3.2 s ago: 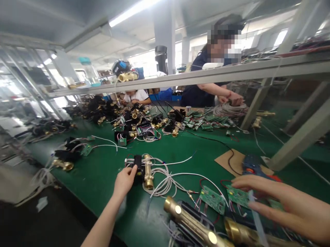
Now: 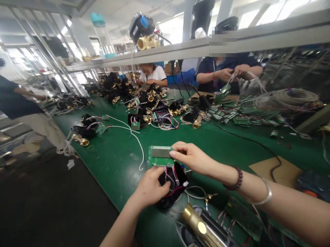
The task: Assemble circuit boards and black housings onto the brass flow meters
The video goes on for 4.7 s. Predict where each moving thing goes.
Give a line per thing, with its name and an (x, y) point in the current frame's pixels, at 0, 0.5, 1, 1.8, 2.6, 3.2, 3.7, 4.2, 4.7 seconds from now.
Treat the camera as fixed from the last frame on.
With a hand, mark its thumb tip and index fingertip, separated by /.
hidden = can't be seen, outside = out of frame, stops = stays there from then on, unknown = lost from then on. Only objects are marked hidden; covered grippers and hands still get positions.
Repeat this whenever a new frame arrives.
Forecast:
brass flow meter with black housing and cables: (171, 184) (174, 185) (174, 184) (168, 179) (144, 165) (135, 176) (161, 163) (149, 177) (144, 217)
green circuit board with display: (161, 155) (163, 158) (162, 159) (156, 154) hidden hidden (157, 240) (152, 178) (150, 159)
left hand: (168, 183)/(171, 176) (172, 182)/(172, 171) (169, 179)/(170, 184) (158, 176)/(162, 177) (132, 168)/(129, 156) (121, 181)/(117, 169) (130, 204)/(128, 169) (134, 170)/(137, 169) (148, 160)/(151, 159)
right hand: (169, 154)/(174, 162) (171, 151)/(177, 160) (169, 151)/(176, 162) (167, 172)/(168, 158) (165, 158)/(163, 151) (127, 180)/(136, 177) (152, 164)/(159, 158) (161, 180)/(158, 178) (134, 234)/(135, 234)

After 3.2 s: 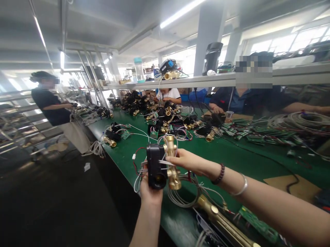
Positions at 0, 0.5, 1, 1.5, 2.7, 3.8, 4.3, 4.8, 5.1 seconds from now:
brass flow meter with black housing and cables: (163, 165) (189, 148) (178, 162) (168, 199) (172, 193) stops
green circuit board with display: hidden (189, 187) (176, 168) (170, 159) (180, 172) stops
left hand: (152, 168)/(149, 159) (162, 181)/(159, 158) (159, 164)/(161, 164) (169, 160)/(171, 159) (180, 171)/(182, 171) (156, 189)/(158, 186) (138, 214)/(148, 211) (156, 205)/(155, 193) (167, 204)/(167, 183)
right hand: (163, 161)/(167, 162) (187, 143)/(187, 145) (187, 162)/(185, 160) (163, 207)/(163, 208) (165, 200)/(163, 192) (222, 213)/(219, 216) outside (168, 216)/(167, 225) (167, 203)/(162, 212)

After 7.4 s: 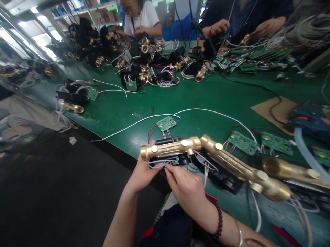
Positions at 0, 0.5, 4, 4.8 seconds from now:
brass flow meter with black housing and cables: (170, 151) (170, 151) (175, 148) (185, 152)
left hand: (162, 163)/(156, 144) (167, 165)/(156, 144) (178, 162)/(167, 146) (176, 165)/(159, 150)
right hand: (170, 170)/(166, 171) (175, 179)/(168, 175) outside/(307, 235) (187, 173)/(179, 168)

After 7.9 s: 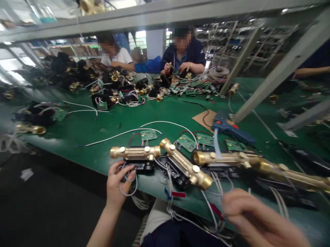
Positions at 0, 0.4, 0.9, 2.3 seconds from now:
right hand: (203, 211)/(203, 215) (137, 169)/(135, 173) (137, 167)/(136, 170) (135, 167)/(135, 170)

